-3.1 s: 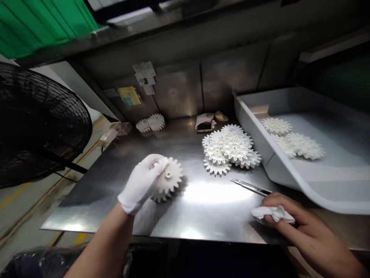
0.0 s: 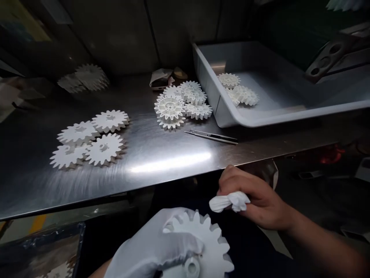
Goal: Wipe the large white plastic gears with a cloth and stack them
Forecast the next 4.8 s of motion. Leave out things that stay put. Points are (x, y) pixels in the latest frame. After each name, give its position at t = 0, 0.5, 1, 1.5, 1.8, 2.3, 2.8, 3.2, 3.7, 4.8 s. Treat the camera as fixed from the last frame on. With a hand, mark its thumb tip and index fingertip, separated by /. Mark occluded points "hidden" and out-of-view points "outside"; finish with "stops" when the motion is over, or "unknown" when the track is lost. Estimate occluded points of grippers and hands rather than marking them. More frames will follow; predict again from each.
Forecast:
white wiping cloth: (230, 202) (220, 195) (226, 188) (231, 217) (245, 183) (228, 200) (236, 207) (235, 188) (244, 192) (229, 201)
large white plastic gear: (194, 259) (187, 223) (194, 233) (198, 238) (200, 240) (203, 242) (200, 240) (202, 239) (202, 243) hidden
left hand: (207, 246)/(202, 248) (198, 214)/(194, 215) (210, 225)/(200, 224) unknown
right hand: (232, 205)/(221, 202) (226, 200)/(213, 191) (226, 200)/(220, 192) (241, 214)/(221, 218) (243, 188)/(235, 186) (232, 206)/(219, 200) (242, 216)/(226, 213) (231, 192)/(226, 189) (242, 203)/(235, 198) (238, 204)/(221, 204)

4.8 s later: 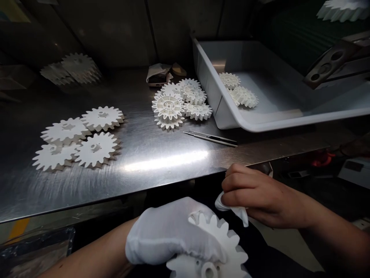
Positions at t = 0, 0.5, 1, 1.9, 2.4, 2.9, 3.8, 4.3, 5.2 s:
white wiping cloth: (231, 207) (231, 203) (229, 184) (219, 189) (219, 206) (236, 192) (231, 197) (233, 227) (231, 192)
large white plastic gear: hidden (207, 257) (206, 255) (202, 255) (206, 258) (190, 209) (187, 239) (192, 243) (203, 252)
right hand: (241, 211)/(223, 211) (228, 208)/(223, 208) (227, 192)/(221, 192) (217, 195)/(210, 186) (229, 226)/(213, 221) (226, 196)/(221, 190) (229, 207)/(221, 192) (254, 235)/(222, 221) (226, 196)/(222, 196)

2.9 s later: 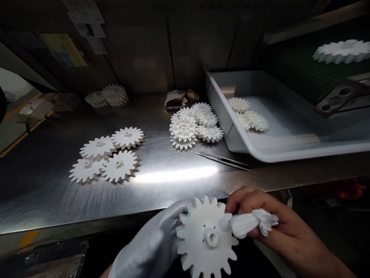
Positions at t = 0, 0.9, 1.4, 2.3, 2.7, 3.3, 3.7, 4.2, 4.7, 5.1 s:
white wiping cloth: (253, 223) (248, 228) (252, 263) (248, 222) (245, 220) (232, 240) (247, 231) (251, 229) (237, 270) (251, 226)
large white plastic gear: (208, 237) (204, 269) (209, 275) outside outside outside (220, 273) (199, 263) (206, 268) (198, 266)
left hand: (182, 221)/(201, 218) (208, 269)/(211, 255) unknown
right hand: (243, 226)/(238, 219) (246, 238)/(238, 221) (275, 276)/(240, 255) (242, 226)/(239, 225) (242, 226)/(233, 221) (243, 229)/(236, 238) (244, 239)/(233, 230) (245, 235)/(239, 225) outside/(227, 261) (247, 233)/(239, 225)

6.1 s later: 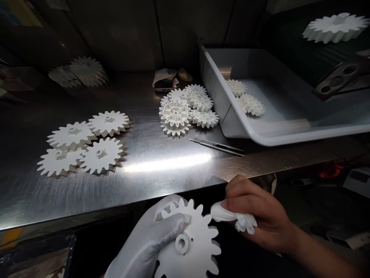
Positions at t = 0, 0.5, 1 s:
white wiping cloth: (233, 217) (236, 208) (225, 202)
large white plastic gear: (186, 250) (182, 244) (192, 256)
right hand: (235, 223)/(222, 211) (236, 210)/(225, 202) (227, 208)/(225, 213)

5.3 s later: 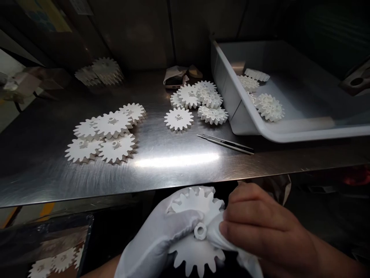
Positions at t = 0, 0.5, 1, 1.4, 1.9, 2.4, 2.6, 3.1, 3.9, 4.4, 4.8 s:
white wiping cloth: (228, 240) (255, 225) (252, 210) (254, 225) (257, 208) (259, 230) (272, 214) (256, 252) (254, 218) (270, 220) (274, 231)
large white plastic gear: (198, 231) (198, 254) (204, 259) (209, 265) (209, 261) (218, 268) (213, 263) (212, 262) (213, 259) (210, 260) (205, 257)
left hand: (202, 200)/(214, 197) (213, 246)/(223, 229) (224, 257)/(236, 236) (231, 269)/(238, 255) (230, 268)/(242, 245) (240, 277)/(238, 263) (236, 269)/(239, 253) (229, 262)/(221, 248) (229, 255)/(233, 251) (229, 258)/(230, 250) (221, 247)/(222, 240)
right hand: (251, 247)/(224, 231) (256, 231)/(238, 218) (255, 216)/(236, 205) (252, 237)/(242, 232) (256, 210)/(245, 206) (261, 250)/(260, 247) (269, 226)/(268, 226) (281, 277)/(245, 252) (250, 236)/(246, 225) (265, 229)/(264, 223) (265, 244)/(259, 229)

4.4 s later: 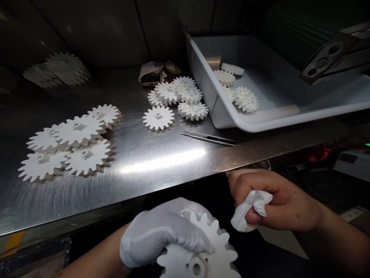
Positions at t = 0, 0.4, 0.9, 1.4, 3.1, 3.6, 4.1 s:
white wiping cloth: (250, 208) (253, 219) (244, 202) (227, 209) (240, 250) (246, 216) (217, 209)
large white plastic gear: (198, 261) (192, 259) (197, 266) hidden hidden (184, 272) hidden
left hand: (215, 255)/(217, 245) (206, 246)/(209, 237) (212, 258)/(207, 249) unknown
right hand: (246, 218)/(245, 212) (247, 233)/(240, 221) (240, 212)/(234, 201) (235, 214)/(224, 214) (251, 258)/(220, 240) (241, 221)/(229, 208) (229, 213)/(212, 206)

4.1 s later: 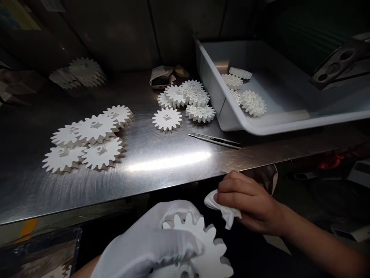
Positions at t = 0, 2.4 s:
white wiping cloth: (223, 208) (251, 232)
right hand: (234, 213)/(218, 205) (261, 243)/(239, 224)

